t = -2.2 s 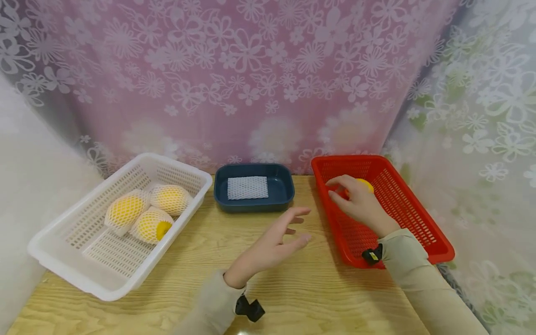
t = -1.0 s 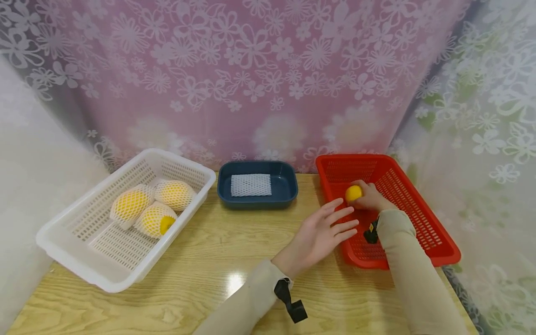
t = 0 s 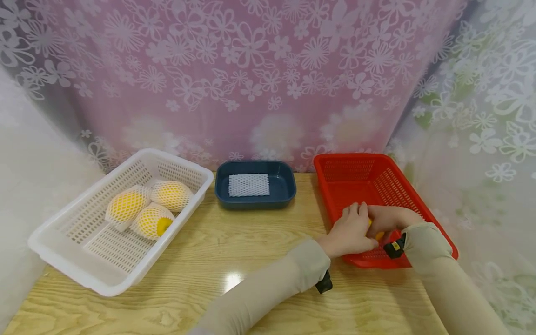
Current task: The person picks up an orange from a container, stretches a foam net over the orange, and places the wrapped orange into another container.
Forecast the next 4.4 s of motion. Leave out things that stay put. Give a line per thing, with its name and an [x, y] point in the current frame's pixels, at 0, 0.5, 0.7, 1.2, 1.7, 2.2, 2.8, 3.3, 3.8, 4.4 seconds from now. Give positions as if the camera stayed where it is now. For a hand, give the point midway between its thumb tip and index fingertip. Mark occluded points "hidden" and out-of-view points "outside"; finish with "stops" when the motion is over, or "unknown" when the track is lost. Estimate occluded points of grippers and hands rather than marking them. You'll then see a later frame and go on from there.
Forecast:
orange: [373, 229] [376, 218] [371, 214] [347, 199] [306, 206] [275, 217] [260, 230] [258, 237] stops
left hand: [376, 220] [376, 218] [372, 213] [350, 200] [313, 205] [283, 216] [269, 229] [269, 236] stops
right hand: [365, 225] [370, 219] [366, 213] [346, 198] [310, 206] [280, 214] [264, 225] [261, 232] stops

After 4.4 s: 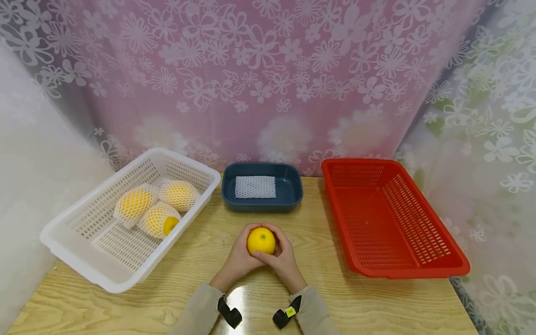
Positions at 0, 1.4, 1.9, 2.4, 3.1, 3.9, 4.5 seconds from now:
white foam net: [255, 187] [255, 187] [255, 187] [255, 187] [254, 188] [258, 183] [267, 174]
right hand: [264, 237] [275, 231] [274, 191] [267, 193] [272, 197] [274, 183] [289, 186]

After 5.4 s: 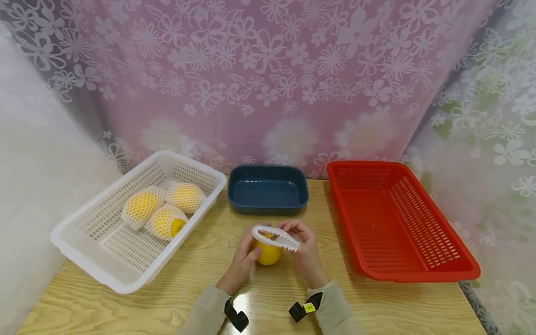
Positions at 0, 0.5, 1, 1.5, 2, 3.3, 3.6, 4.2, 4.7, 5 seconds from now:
white foam net: [276, 237] [266, 265] [256, 263] [270, 255] [275, 238] [272, 242] [270, 243] [267, 248] stops
left hand: [271, 236] [267, 234] [270, 233] [251, 232] [252, 232] [259, 232] [260, 230] [262, 234] [261, 237] [261, 238]
right hand: [290, 232] [285, 238] [274, 235] [289, 231] [299, 221] [296, 226] [292, 229] [287, 236] stops

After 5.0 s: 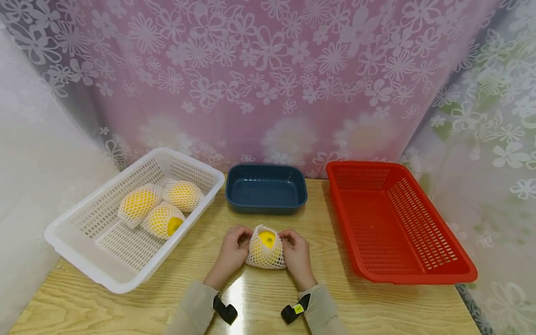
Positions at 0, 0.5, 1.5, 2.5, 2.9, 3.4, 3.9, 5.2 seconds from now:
orange: [266, 248] [265, 247] [255, 243] [253, 243] [253, 242] [253, 241] [255, 241] [264, 248]
white foam net: [266, 248] [266, 248] [257, 247] [253, 246] [253, 245] [253, 243] [255, 243] [263, 250]
left hand: [259, 238] [269, 235] [266, 236] [258, 231] [257, 229] [258, 228] [262, 229] [268, 234]
right hand: [286, 237] [284, 238] [277, 234] [273, 241] [274, 241] [274, 240] [274, 239] [277, 235]

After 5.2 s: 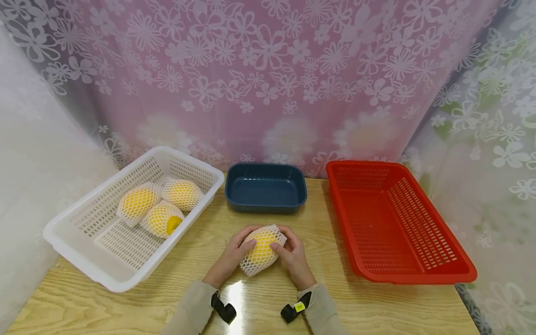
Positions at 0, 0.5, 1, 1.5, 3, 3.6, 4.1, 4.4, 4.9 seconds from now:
orange: [263, 248] [267, 241] [269, 236] [267, 237] [250, 246] [208, 241] [172, 231] [155, 226] [134, 235]
white foam net: [262, 249] [266, 242] [269, 236] [267, 237] [250, 246] [208, 241] [172, 231] [155, 226] [134, 235]
left hand: [267, 233] [266, 232] [270, 235] [270, 235] [254, 244] [213, 240] [178, 230] [157, 227] [141, 233]
right hand: [277, 234] [284, 227] [288, 227] [286, 228] [268, 235] [231, 231] [197, 220] [180, 218] [159, 228]

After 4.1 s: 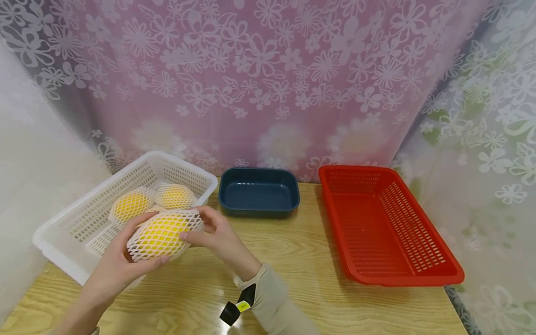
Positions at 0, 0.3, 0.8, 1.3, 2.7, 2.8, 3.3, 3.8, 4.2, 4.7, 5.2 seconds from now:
orange: [164, 234] [147, 230] [125, 240] [106, 247] [124, 256] stops
white foam net: [164, 234] [147, 230] [125, 240] [106, 247] [124, 256] stops
left hand: [171, 234] [150, 231] [133, 237] [114, 237] [134, 252] [133, 252] [128, 243] [131, 242] [108, 228] [69, 250] [78, 257]
right hand: [189, 224] [172, 222] [151, 232] [134, 237] [135, 245] [136, 246] [145, 240] [191, 219] [214, 200] [195, 209] [190, 206]

